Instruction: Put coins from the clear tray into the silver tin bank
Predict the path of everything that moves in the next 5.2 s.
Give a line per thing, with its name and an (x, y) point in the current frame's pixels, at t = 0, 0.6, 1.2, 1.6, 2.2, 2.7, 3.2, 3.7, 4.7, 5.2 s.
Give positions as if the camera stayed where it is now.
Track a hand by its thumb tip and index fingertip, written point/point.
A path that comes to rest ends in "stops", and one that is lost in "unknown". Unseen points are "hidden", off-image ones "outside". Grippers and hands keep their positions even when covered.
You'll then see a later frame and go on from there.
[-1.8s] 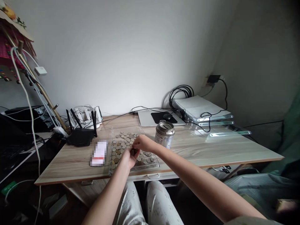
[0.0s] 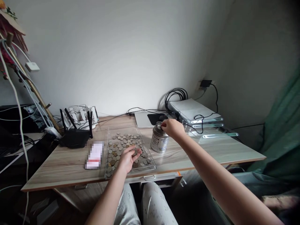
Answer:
silver coin: hidden (136, 147) (162, 125) hidden hidden hidden hidden hidden hidden hidden
silver coin: hidden hidden hidden (134, 148) (161, 125) hidden hidden hidden hidden hidden
silver coin: hidden hidden hidden hidden hidden hidden (143, 137) (160, 124) hidden hidden
right hand: (163, 126)/(162, 126) (137, 146)/(136, 148) (163, 125)/(163, 126) (136, 149)/(137, 149) (163, 125)/(162, 124) (147, 136)/(146, 136) (146, 137)/(143, 136) (162, 126)/(161, 124) (164, 126)/(163, 125) (141, 150)/(139, 149)

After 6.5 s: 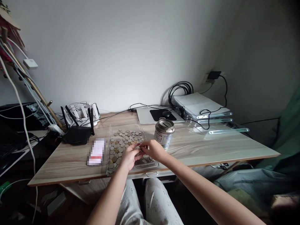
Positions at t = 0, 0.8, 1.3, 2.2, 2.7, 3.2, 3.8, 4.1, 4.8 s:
handful of coins: hidden hidden hidden hidden hidden hidden (133, 155) (134, 149) (137, 148)
silver coin: (139, 146) (163, 121) hidden hidden hidden hidden hidden hidden hidden
left hand: (141, 149)/(141, 144) (134, 144)/(138, 143) (130, 141)/(137, 142) (130, 146)/(129, 146) (136, 162)/(136, 161) (135, 165)/(139, 166) (137, 155)/(137, 153) (133, 145)/(133, 144) (134, 145)/(137, 144)
right hand: (143, 149)/(141, 149) (164, 122)/(163, 122) (138, 150)/(138, 151) (138, 149)/(136, 146) (147, 162)/(143, 164) (151, 160)/(149, 162) (150, 160)/(149, 161) (141, 148)/(138, 147) (168, 121)/(166, 121)

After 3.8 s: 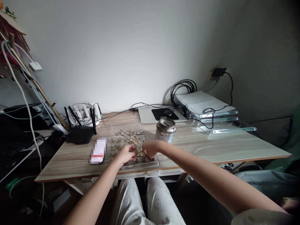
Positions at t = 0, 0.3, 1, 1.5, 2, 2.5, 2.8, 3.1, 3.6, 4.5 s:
handful of coins: (134, 154) (134, 148) (137, 147) (138, 149) (138, 149) (138, 150) (137, 150) (138, 149) stops
silver coin: hidden hidden hidden (138, 142) (166, 120) hidden hidden hidden hidden hidden
silver coin: hidden hidden hidden hidden hidden (137, 143) (151, 124) (165, 121) hidden hidden
left hand: (137, 153)/(137, 151) (133, 143)/(133, 143) (134, 144)/(138, 143) (139, 143)/(140, 145) (140, 149)/(141, 143) (140, 143)/(141, 146) (139, 147)/(141, 144) (140, 148)/(141, 143) (139, 143)/(141, 146) (140, 144)/(141, 145)
right hand: (150, 158)/(150, 159) (141, 147)/(138, 146) (169, 120)/(166, 120) (139, 140)/(139, 142) (167, 120)/(166, 120) (139, 144)/(138, 144) (153, 126)/(151, 124) (167, 121)/(166, 120) (141, 143)/(138, 142) (142, 144)/(140, 142)

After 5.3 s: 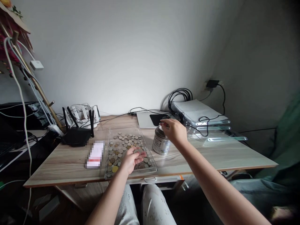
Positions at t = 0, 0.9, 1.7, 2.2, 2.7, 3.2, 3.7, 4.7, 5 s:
left hand: (140, 153)/(140, 149) (133, 146)/(136, 145) (136, 147)/(141, 147) (134, 144)/(136, 143) (125, 155)/(126, 149) (117, 168)/(120, 163) (115, 173)/(119, 171) (118, 171)/(120, 172) (118, 171)/(118, 172)
right hand: (160, 128)/(159, 126) (167, 128)/(165, 127) (155, 129)/(154, 128) (148, 132)/(147, 131) unknown

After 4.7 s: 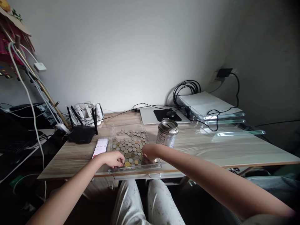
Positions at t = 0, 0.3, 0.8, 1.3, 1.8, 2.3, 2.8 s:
handful of coins: hidden hidden (127, 146) (133, 147) (140, 147) stops
silver coin: hidden hidden hidden (142, 128) (163, 120) hidden hidden
silver coin: hidden hidden hidden hidden hidden (142, 143) (166, 122)
left hand: (121, 167)/(123, 168) (121, 166)/(121, 168) (127, 143)/(127, 144) unknown
right hand: (154, 162)/(152, 162) (149, 162)/(146, 161) (150, 158)/(148, 157) (144, 129)/(144, 130) (163, 123)/(162, 123) (143, 143)/(145, 144) (168, 122)/(170, 123)

